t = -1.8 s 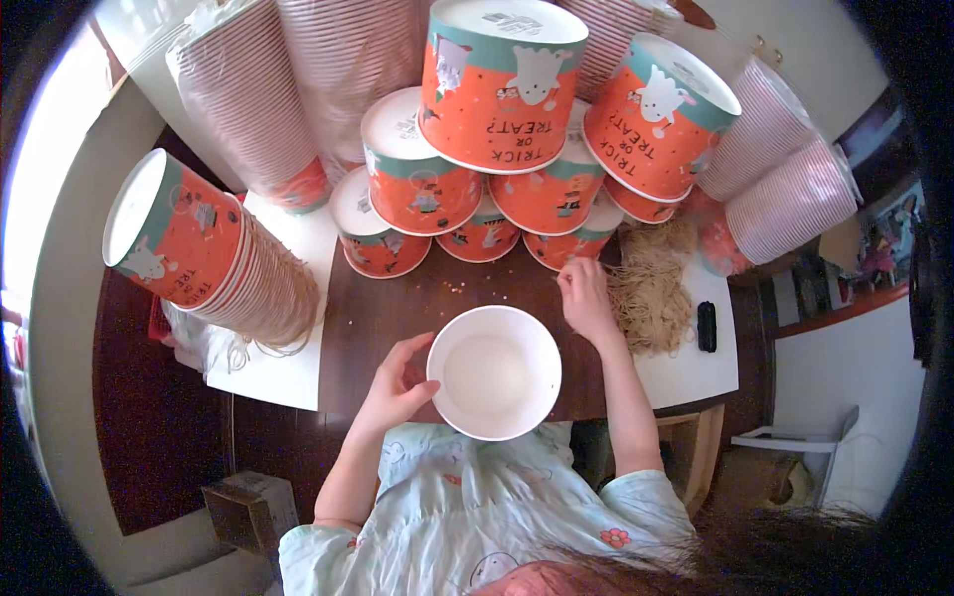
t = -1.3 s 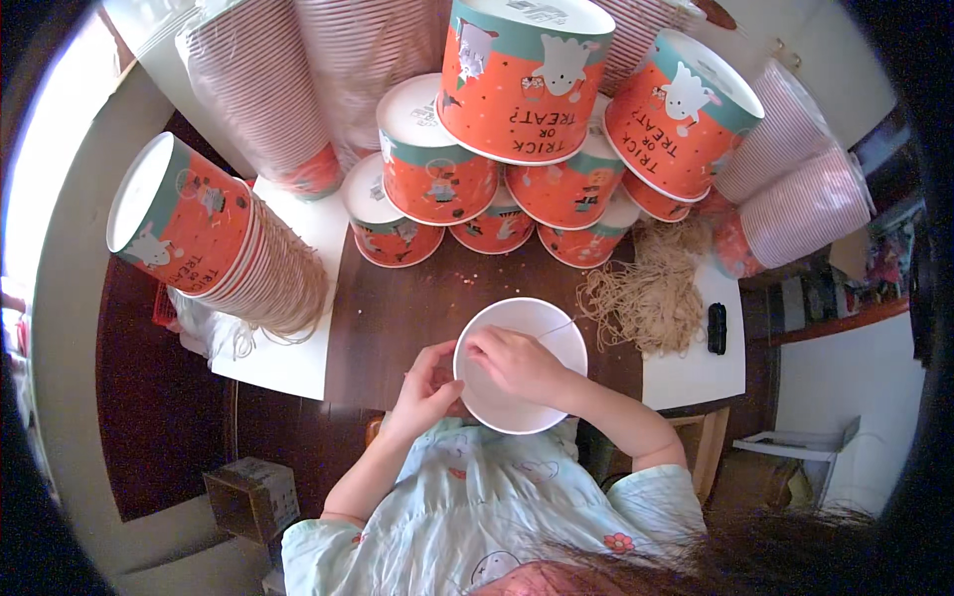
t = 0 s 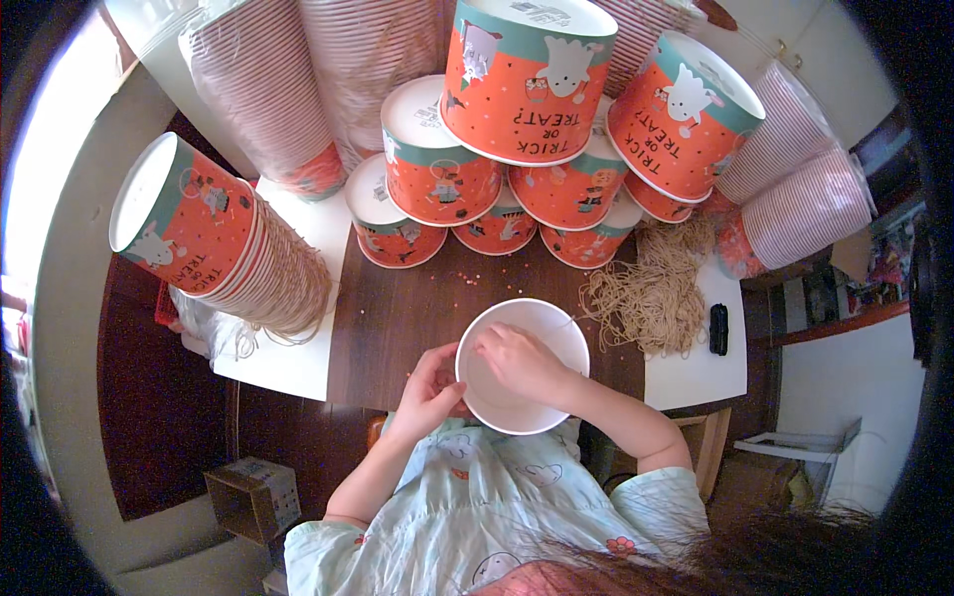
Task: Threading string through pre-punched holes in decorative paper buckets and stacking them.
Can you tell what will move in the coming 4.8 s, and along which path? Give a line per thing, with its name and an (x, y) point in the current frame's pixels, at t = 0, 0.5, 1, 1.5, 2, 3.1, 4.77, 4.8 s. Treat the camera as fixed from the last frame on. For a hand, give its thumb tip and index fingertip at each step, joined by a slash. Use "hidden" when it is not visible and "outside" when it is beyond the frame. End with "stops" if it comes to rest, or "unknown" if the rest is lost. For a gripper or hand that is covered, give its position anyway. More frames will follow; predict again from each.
piece of tan twine: (558, 329) (557, 329) (554, 327) (554, 327) (553, 326) (488, 328) (468, 335) (469, 335)
left hand: (461, 385)/(458, 348) (462, 385)/(458, 346) (462, 385)/(457, 347) (461, 387)/(457, 346) (452, 375)/(456, 355) (460, 362)/(462, 351) (443, 361)/(435, 348) (439, 362)/(432, 349)
right hand: (484, 354)/(481, 346) (476, 356)/(475, 344) (473, 355)/(472, 345) (473, 357)/(472, 350) (469, 358)/(469, 349) (489, 360)/(478, 357) (464, 359)/(465, 353) (465, 358)/(466, 353)

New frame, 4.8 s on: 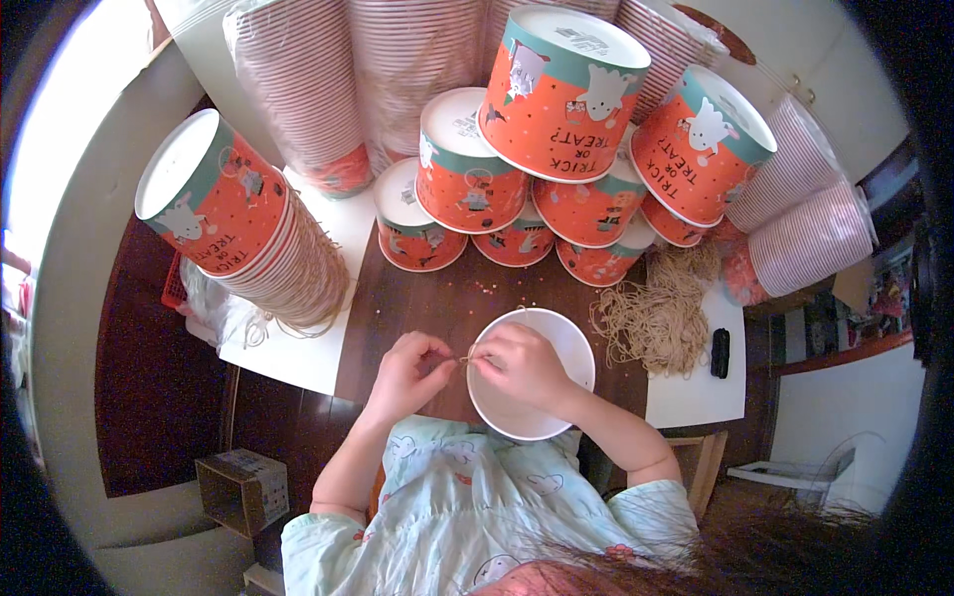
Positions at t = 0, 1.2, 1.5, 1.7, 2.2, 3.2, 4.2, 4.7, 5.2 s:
left hand: (453, 365)/(447, 352) (460, 366)/(460, 361) (459, 368)/(464, 366) (460, 368)/(465, 367) (464, 378)/(464, 370) (462, 373)/(462, 371) (453, 364)/(456, 362) stops

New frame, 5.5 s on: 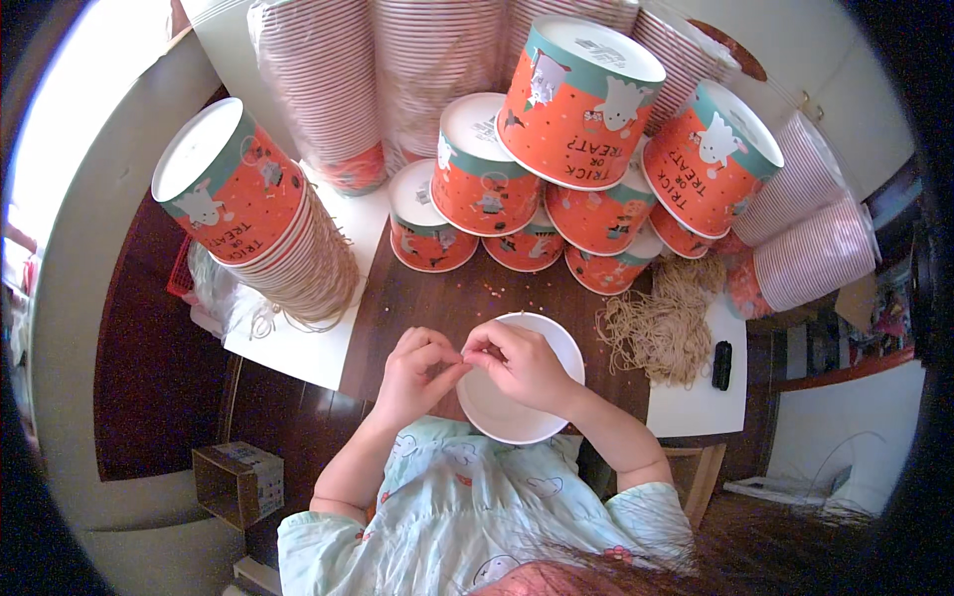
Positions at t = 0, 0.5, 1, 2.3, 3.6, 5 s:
orange Halloween paper bucket with white interior: (520, 377) (519, 379) (525, 379) (528, 379) (561, 358) (536, 338)
piece of tan twine: (470, 346) (457, 351) (457, 357) (463, 356) (600, 386) (574, 373)
left hand: (462, 370)/(456, 360) (453, 374)/(447, 369) (456, 377)/(450, 364) (455, 375)/(453, 371) (530, 309)/(524, 301) (491, 382)/(484, 372)
right hand: (471, 355)/(473, 346) (459, 368)/(464, 361) (460, 361)/(464, 350) (472, 372)/(472, 360) (621, 383)/(628, 376) (507, 346)/(507, 343)

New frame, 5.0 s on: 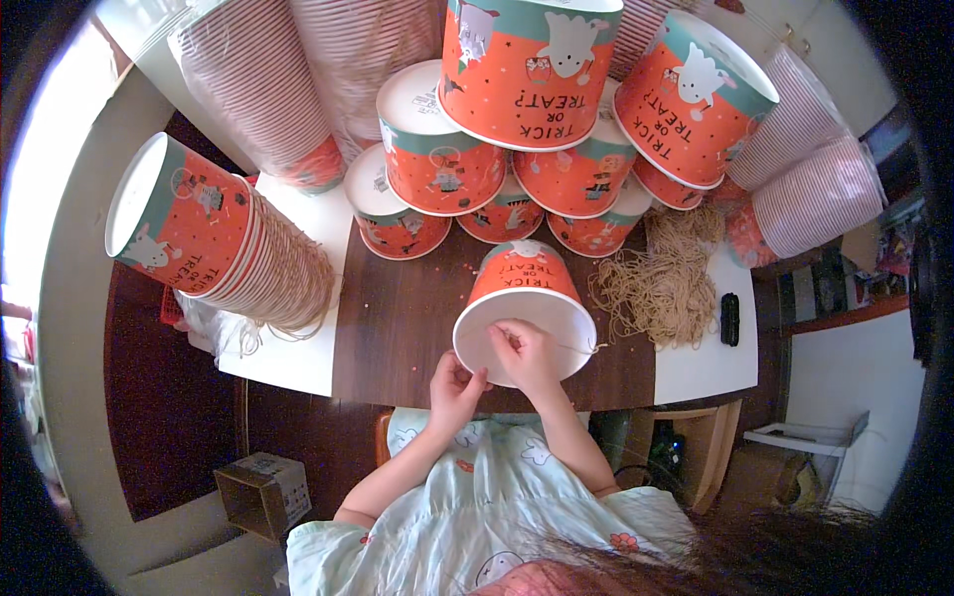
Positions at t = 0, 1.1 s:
right hand: (494, 329)/(494, 325) (483, 349)/(484, 340)

